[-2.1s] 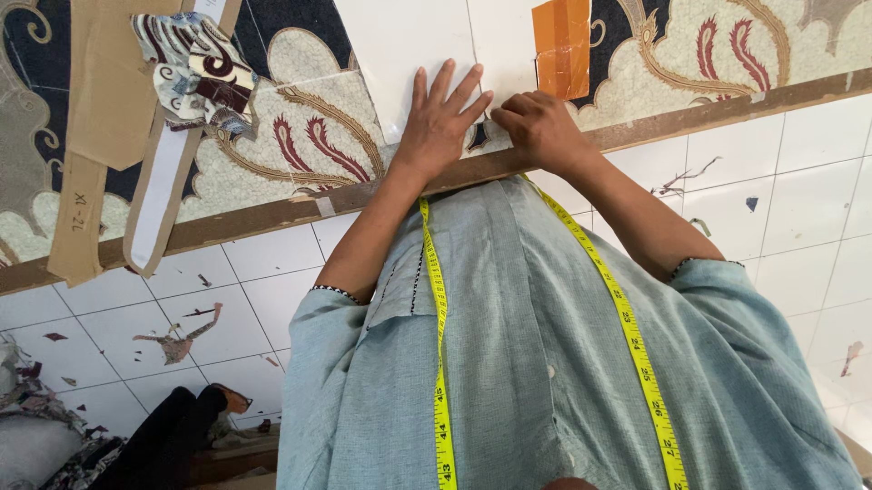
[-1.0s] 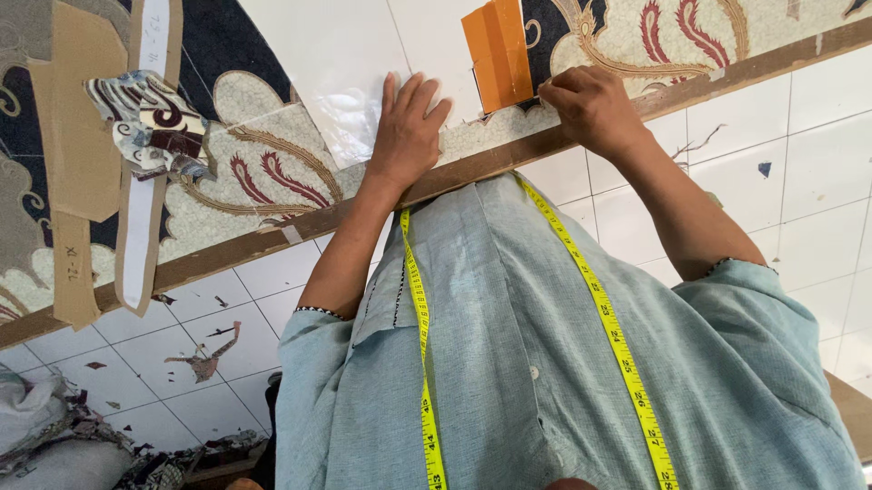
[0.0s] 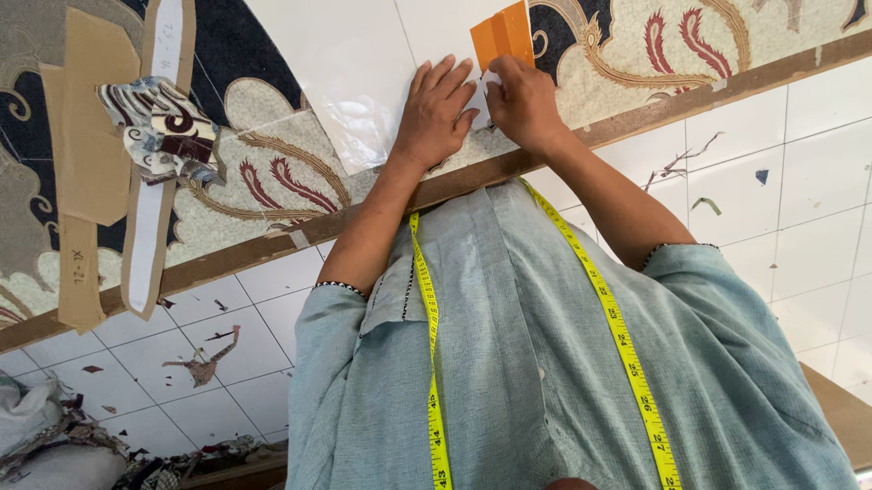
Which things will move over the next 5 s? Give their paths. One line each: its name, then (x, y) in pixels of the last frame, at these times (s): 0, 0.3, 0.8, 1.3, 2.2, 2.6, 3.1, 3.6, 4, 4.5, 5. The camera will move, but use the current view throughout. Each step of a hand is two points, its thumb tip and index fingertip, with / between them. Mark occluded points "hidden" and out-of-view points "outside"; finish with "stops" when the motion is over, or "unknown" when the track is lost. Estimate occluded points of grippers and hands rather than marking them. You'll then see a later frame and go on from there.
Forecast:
white tailor's chalk: (489, 82) (487, 78) hidden hidden hidden hidden hidden hidden hidden hidden (518, 119)
left hand: (473, 113)/(474, 87) (473, 114)/(474, 88) (469, 112)/(475, 86) (467, 113)/(476, 83) (461, 113)/(477, 82) (462, 114)/(477, 84) (424, 112)/(430, 86) (428, 126)/(434, 105) stops
right hand: (491, 83)/(494, 71) (491, 83)/(495, 78) (500, 129)/(499, 117) (485, 133)/(482, 123) (469, 139)/(466, 127) (472, 137)/(467, 130) (457, 141)/(455, 127) (455, 143)/(450, 132) (460, 133)/(457, 120) (440, 144)/(434, 135) (517, 129)/(521, 112)

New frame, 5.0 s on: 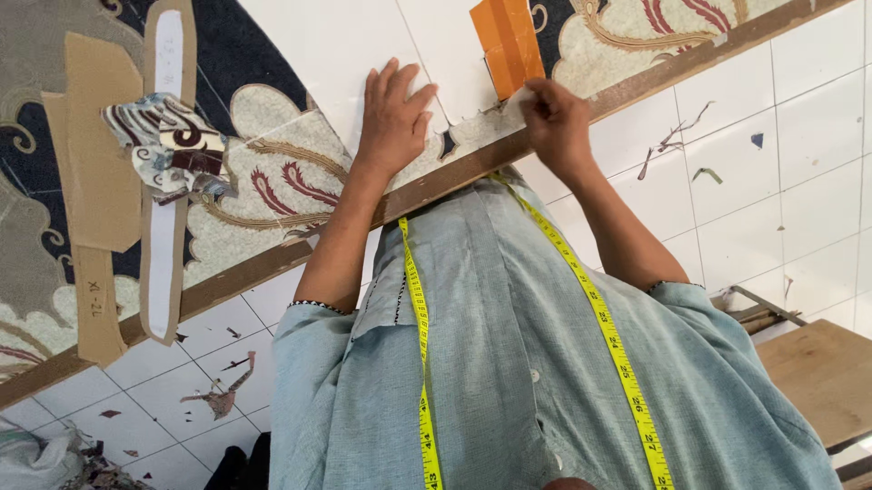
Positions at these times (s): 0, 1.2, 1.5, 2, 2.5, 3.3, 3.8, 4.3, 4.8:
white tailor's chalk: (525, 95) (525, 10) (565, 68) outside outside outside outside outside outside
left hand: (430, 112)/(436, 86) (518, 70)/(517, 24) (523, 70)/(518, 26) outside outside outside outside outside outside
right hand: (525, 105)/(527, 88) (526, 24)/(533, 14) (565, 76)/(567, 55) outside outside outside outside outside outside

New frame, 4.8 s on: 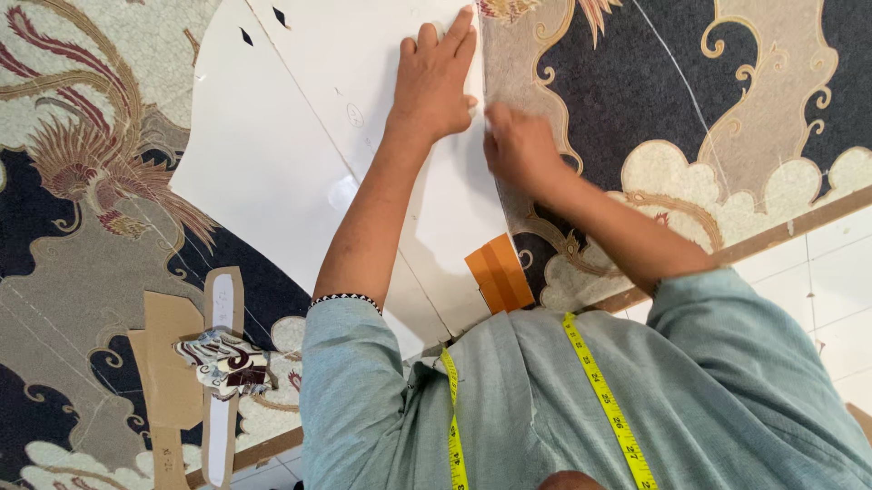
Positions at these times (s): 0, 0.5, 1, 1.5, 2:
white tailor's chalk: (488, 121) (509, 102) (198, 156) (173, 181) hidden
left hand: (466, 108)/(468, 33) (305, 129)/(273, 109) (251, 161)/(207, 158) (257, 155)/(196, 155) (250, 154)/(203, 158)
right hand: (493, 133)/(495, 122) (509, 105)/(507, 85) (209, 146)/(195, 144) (189, 170)/(165, 174) (218, 113)/(207, 120)

